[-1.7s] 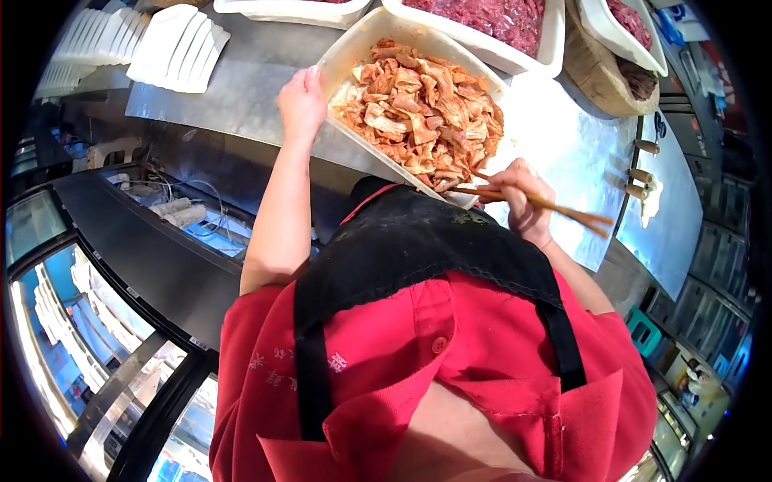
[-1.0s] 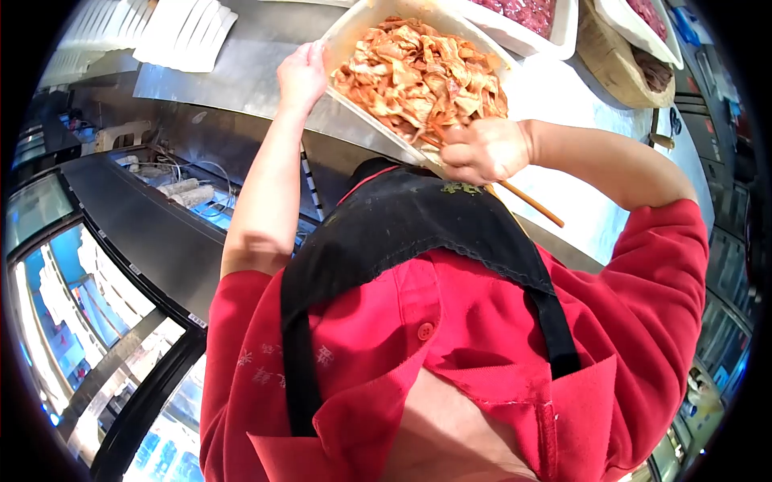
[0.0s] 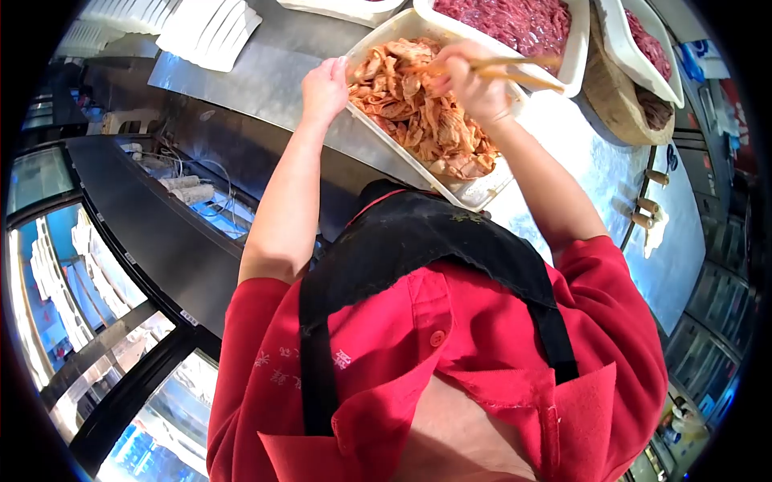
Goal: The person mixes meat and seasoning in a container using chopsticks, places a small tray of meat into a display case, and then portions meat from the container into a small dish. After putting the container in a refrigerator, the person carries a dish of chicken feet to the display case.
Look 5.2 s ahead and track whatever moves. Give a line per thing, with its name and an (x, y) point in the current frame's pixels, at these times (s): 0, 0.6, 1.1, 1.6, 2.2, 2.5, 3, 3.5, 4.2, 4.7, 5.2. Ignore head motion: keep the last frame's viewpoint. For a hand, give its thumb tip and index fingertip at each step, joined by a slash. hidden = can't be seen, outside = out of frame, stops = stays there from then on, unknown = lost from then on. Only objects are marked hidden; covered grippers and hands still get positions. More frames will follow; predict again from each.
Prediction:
long wooden chopsticks: (485, 67) (516, 115) (531, 136) (541, 86) (459, 130) (554, 147) (476, 178) (610, 152) (514, 93) (590, 119) (524, 79)
left hand: (342, 59)/(344, 65) (339, 65)/(341, 72) (343, 56)/(345, 63) (347, 58)/(348, 66) (343, 60)/(343, 67) (344, 62)/(344, 66) (345, 59)/(347, 66) (349, 56)/(351, 62) (356, 48)/(358, 55) (350, 48)/(352, 56) (359, 52)/(360, 58)
right hand: (449, 57)/(440, 63) (481, 103)/(469, 111) (506, 132)/(495, 138) (509, 65)/(495, 67) (405, 106)/(406, 114) (509, 141)/(497, 147) (431, 149)/(426, 154) (588, 145)/(577, 136) (478, 79)/(467, 78) (568, 109)/(558, 100) (489, 65)/(476, 65)

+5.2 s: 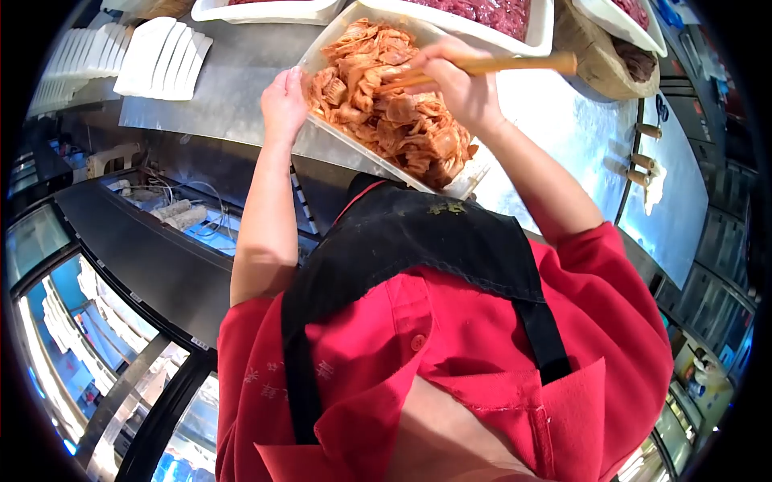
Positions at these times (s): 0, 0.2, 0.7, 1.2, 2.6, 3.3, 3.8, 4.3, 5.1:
long wooden chopsticks: (473, 67) (425, 32) (555, 121) (480, 110) (505, 57) (541, 153) (457, 71) (491, 115) (370, 11)
left hand: (296, 70)/(301, 75) (296, 69)/(301, 72) (291, 70)/(296, 74) (290, 72)/(296, 78) (283, 80)/(286, 86) (281, 85)/(288, 91) (279, 83)/(284, 87) (278, 83)/(282, 88) (210, 78)/(214, 82)
right hand: (428, 60)/(414, 63) outside/(403, 11) (523, 113)/(510, 116) (430, 82)/(421, 84) (453, 56)/(447, 58) (534, 155)/(517, 154) (411, 64)/(403, 71) (443, 116)/(436, 122) (315, 13)/(312, 5)

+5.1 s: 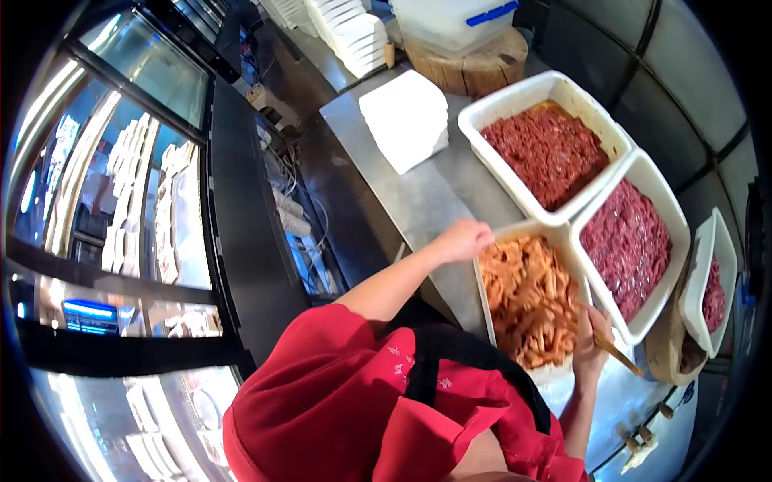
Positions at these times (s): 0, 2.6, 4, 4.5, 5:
long wooden chopsticks: (600, 340) outside (407, 99) (508, 193) (578, 286)
small white dish lined with cabbage: hidden hidden outside outside (493, 140)
left hand: (489, 241)/(484, 240) outside outside outside (464, 118)/(478, 116)
right hand: (585, 315)/(586, 307) outside (420, 80)/(432, 91) (527, 180)/(526, 189) (602, 292)/(596, 288)

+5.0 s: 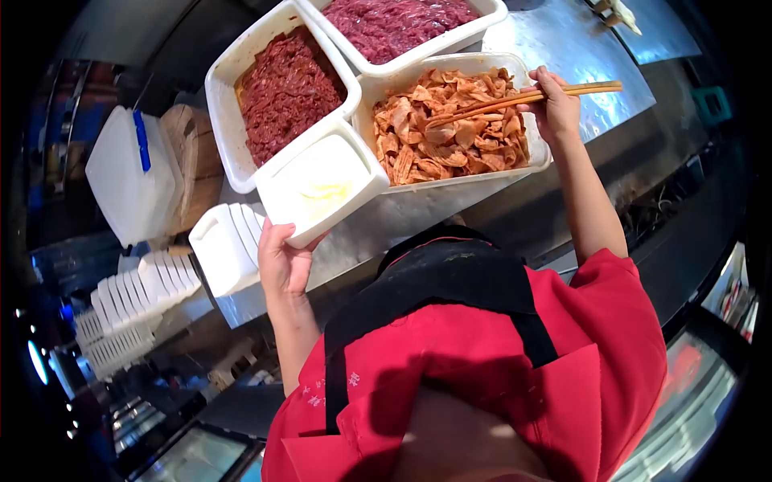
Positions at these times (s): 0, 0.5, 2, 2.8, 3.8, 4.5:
long wooden chopsticks: (526, 98) (560, 81) (532, 130) (503, 167) hidden hidden
small white dish lined with cabbage: (321, 183) (347, 204) (349, 207) (372, 215) outside outside
portion of orange marinated meat slices: hidden (452, 115) (340, 210) (363, 216) outside outside
left hand: (289, 226)/(284, 197) (324, 248)/(308, 215) (342, 258)/(319, 223) (352, 267)/(336, 221) outside outside
right hand: (541, 69)/(530, 75) (605, 49)/(585, 49) (514, 121)/(505, 117) (498, 145)/(476, 149) (357, 307)/(352, 297) outside

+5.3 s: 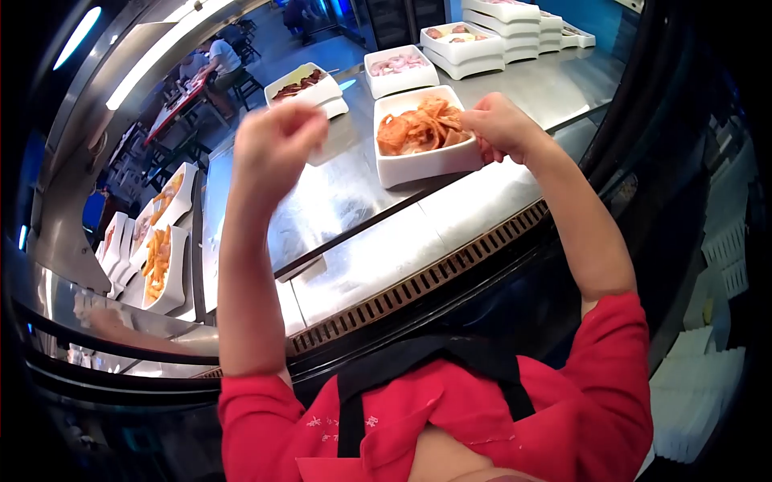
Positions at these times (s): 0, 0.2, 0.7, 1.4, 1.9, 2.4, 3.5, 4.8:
small white dish lined with cabbage: (426, 136) (454, 115) (450, 105) (362, 64) (360, 77) (361, 90) hidden hidden
white dish of pale pink meat: (401, 70) (405, 67) (417, 62) (429, 60) (446, 57) (446, 57) hidden hidden
stacked white dishes of dark meat slices: (305, 93) (305, 93) (305, 93) (292, 121) (275, 112) (285, 116) hidden hidden
portion of orange marinated meat slices: (422, 128) (450, 107) (448, 99) (357, 57) (352, 71) (358, 84) hidden hidden
left hand: (322, 124)/(325, 123) (390, 70)/(392, 64) (401, 58)/(400, 55) (318, 75)/(313, 89) (304, 64)/(302, 67) (264, 114)/(266, 117) (259, 462)/(248, 455) outside
right hand: (463, 124)/(473, 140) (491, 104)/(500, 123) (489, 97)/(490, 111) (385, 42)/(398, 53) (380, 56)/(382, 54) (388, 85)/(389, 82) (250, 480)/(244, 476) (189, 481)/(194, 479)

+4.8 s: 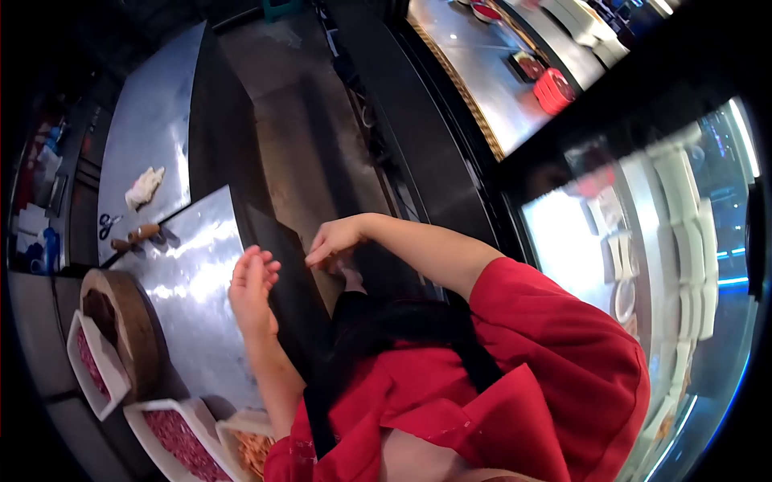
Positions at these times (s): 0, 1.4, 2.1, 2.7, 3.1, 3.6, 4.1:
left hand: (254, 258)/(256, 249) (217, 7)/(214, 15) outside outside/(162, 3) (131, 28)/(132, 32) (109, 65)/(110, 69) (88, 111)/(91, 115)
right hand: (311, 263)/(316, 265) (282, 2)/(288, 5) outside outside/(155, 4) (129, 28)/(130, 31) (114, 50)/(108, 64) (94, 94)/(89, 113)

